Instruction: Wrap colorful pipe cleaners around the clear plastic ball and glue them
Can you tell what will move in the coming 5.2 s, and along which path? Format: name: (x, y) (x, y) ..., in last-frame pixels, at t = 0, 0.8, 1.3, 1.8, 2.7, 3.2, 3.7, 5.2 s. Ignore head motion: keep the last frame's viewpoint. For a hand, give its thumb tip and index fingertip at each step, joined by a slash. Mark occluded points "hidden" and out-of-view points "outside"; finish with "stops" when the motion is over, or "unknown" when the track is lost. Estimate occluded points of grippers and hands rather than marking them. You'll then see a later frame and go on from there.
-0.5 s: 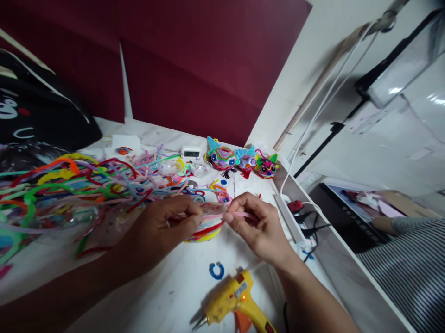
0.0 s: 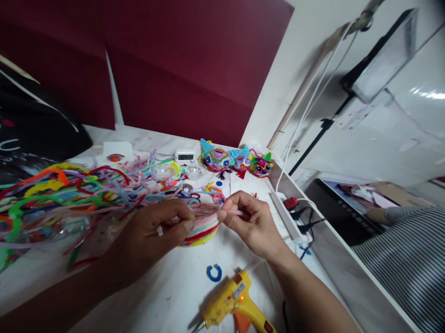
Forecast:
plastic half ball wrapped in pipe cleaners: (200, 228) (201, 230) (201, 236) (201, 239) (202, 235) (199, 234) (199, 224) (200, 224)
pink pipe cleaner: (216, 218) (222, 222) (222, 228) (224, 230) (212, 232) (207, 231) (220, 219) (222, 223)
left hand: (191, 220)/(185, 235) (184, 224)/(187, 236) (184, 228)/(183, 242) (188, 228)/(184, 243) (200, 231)/(198, 240) (195, 228)/(192, 240) (186, 220)/(182, 231) (181, 228)/(182, 242)
right hand: (216, 216)/(224, 216) (220, 224)/(227, 212) (223, 227)/(220, 229) (224, 227)/(226, 231) (211, 228)/(217, 235) (209, 230)/(209, 223) (225, 221)/(228, 228) (227, 221)/(230, 225)

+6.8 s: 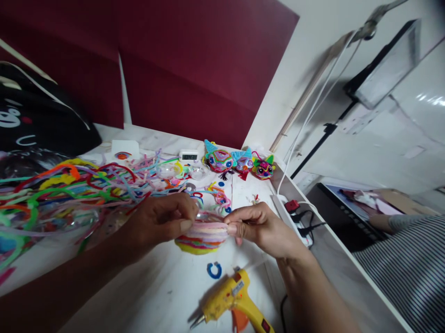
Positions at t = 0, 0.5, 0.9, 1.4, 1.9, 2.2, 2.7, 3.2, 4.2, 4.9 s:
plastic half ball wrapped in pipe cleaners: (201, 232) (207, 231) (206, 231) (203, 224) (204, 220) (204, 223) (203, 227) (207, 226) (203, 226) (205, 222)
pink pipe cleaner: (223, 228) (220, 229) (212, 231) (218, 224) (223, 222) (223, 223) (222, 227) (212, 233) (215, 224) (218, 225)
left hand: (189, 222)/(182, 230) (198, 222)/(195, 234) (201, 227)/(197, 244) (192, 215)/(188, 228) (187, 215)/(186, 228) (188, 217)/(185, 231) (189, 218)/(185, 233) (205, 229)/(203, 236) (194, 217)/(189, 225) (192, 216)/(188, 227)
right hand: (223, 229)/(221, 235) (221, 230)/(219, 237) (216, 232)/(215, 242) (223, 223)/(228, 221) (230, 221)/(232, 225) (224, 224)/(232, 219) (223, 224)/(222, 225) (216, 229)/(216, 232) (218, 223)/(220, 220) (224, 227)/(228, 231)

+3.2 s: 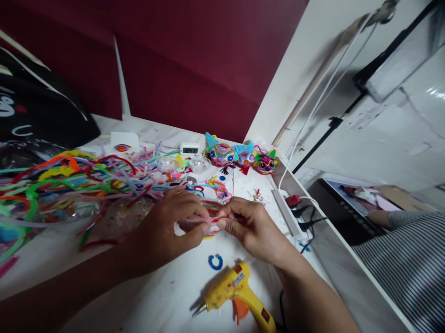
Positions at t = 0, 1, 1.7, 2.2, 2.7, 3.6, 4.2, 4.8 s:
plastic half ball wrapped in pipe cleaners: (209, 219) (204, 219) (206, 215) (204, 215) (204, 222) (203, 223) (201, 214) (210, 224)
pink pipe cleaner: (213, 226) (216, 217) (220, 218) (223, 218) (223, 213) (224, 208) (223, 192) (257, 198)
left hand: (206, 222)/(205, 229) (195, 210)/(191, 218) (193, 209)/(189, 219) (191, 206)/(187, 213) (198, 208)/(194, 218) (205, 207)/(208, 215) (204, 202)/(206, 208) (209, 207)/(209, 208)
right hand: (218, 222)/(217, 225) (220, 216)/(222, 213) (226, 220)/(230, 224) (230, 225)/(229, 228) (230, 215)/(229, 217) (233, 207)/(233, 211) (241, 207)/(232, 197) (236, 211)/(225, 200)

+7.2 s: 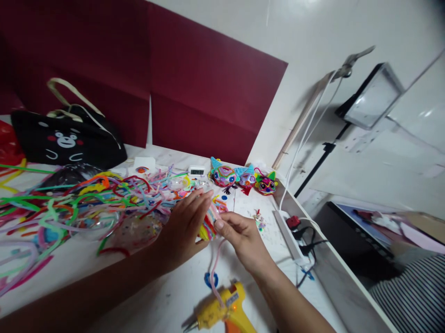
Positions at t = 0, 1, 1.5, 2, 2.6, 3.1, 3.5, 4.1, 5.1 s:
plastic half ball wrapped in pipe cleaners: (208, 218) (203, 207) (202, 208) (207, 211) (207, 223) (207, 224) (207, 222) (202, 221) (195, 223)
pink pipe cleaner: (214, 259) (208, 254) (207, 254) (207, 254) (207, 260) (213, 255) (215, 252) (234, 241) (236, 218)
left hand: (209, 229)/(213, 199) (212, 222)/(196, 182) (213, 225)/(195, 180) (203, 206)/(201, 186) (203, 214)/(202, 224) (201, 212)/(202, 221) (200, 212)/(201, 221) (189, 205)/(192, 211) (179, 199)/(180, 205)
right hand: (216, 221)/(209, 227) (225, 225)/(220, 218) (225, 224)/(221, 216) (229, 219)/(225, 215) (228, 221)/(224, 216) (229, 222)/(229, 214) (231, 221)/(230, 213) (236, 217)/(236, 212) (243, 219)/(241, 226)

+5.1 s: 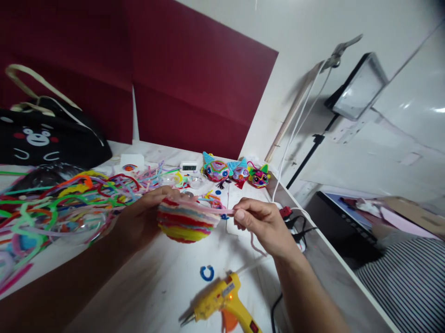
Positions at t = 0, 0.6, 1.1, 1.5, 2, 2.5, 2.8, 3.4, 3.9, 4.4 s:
plastic half ball wrapped in pipe cleaners: (186, 220) (183, 222) (184, 226) (186, 223) (196, 221) (209, 207) (211, 208) stops
pink pipe cleaner: (228, 212) (221, 219) (215, 225) (216, 223) (223, 222) (217, 225) (217, 223) (218, 218) (225, 216) (226, 218)
left hand: (168, 196)/(169, 202) (165, 195)/(166, 207) (166, 197)/(166, 207) (169, 198)/(167, 209) (179, 194)/(188, 196) (216, 221)/(213, 227) (216, 218)/(211, 229) (211, 213)/(203, 226) (206, 212)/(199, 221) (207, 212)/(193, 223)
right hand: (235, 213)/(233, 220) (224, 217)/(225, 227) (216, 224)/(223, 231) (216, 224)/(211, 215) (218, 221)/(217, 223) (221, 220)/(217, 226) (221, 219)/(215, 223) (225, 218)/(225, 217) (230, 222)/(229, 215) (233, 227)/(231, 223)

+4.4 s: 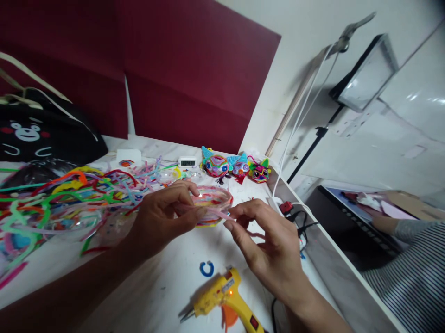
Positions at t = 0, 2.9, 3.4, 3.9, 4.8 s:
pink pipe cleaner: (224, 216) (230, 226) (232, 224) (229, 230) (222, 232)
left hand: (204, 210)/(189, 221) (198, 195)/(195, 197) (202, 197)/(199, 199) (203, 203)/(198, 205) (204, 213)/(200, 215)

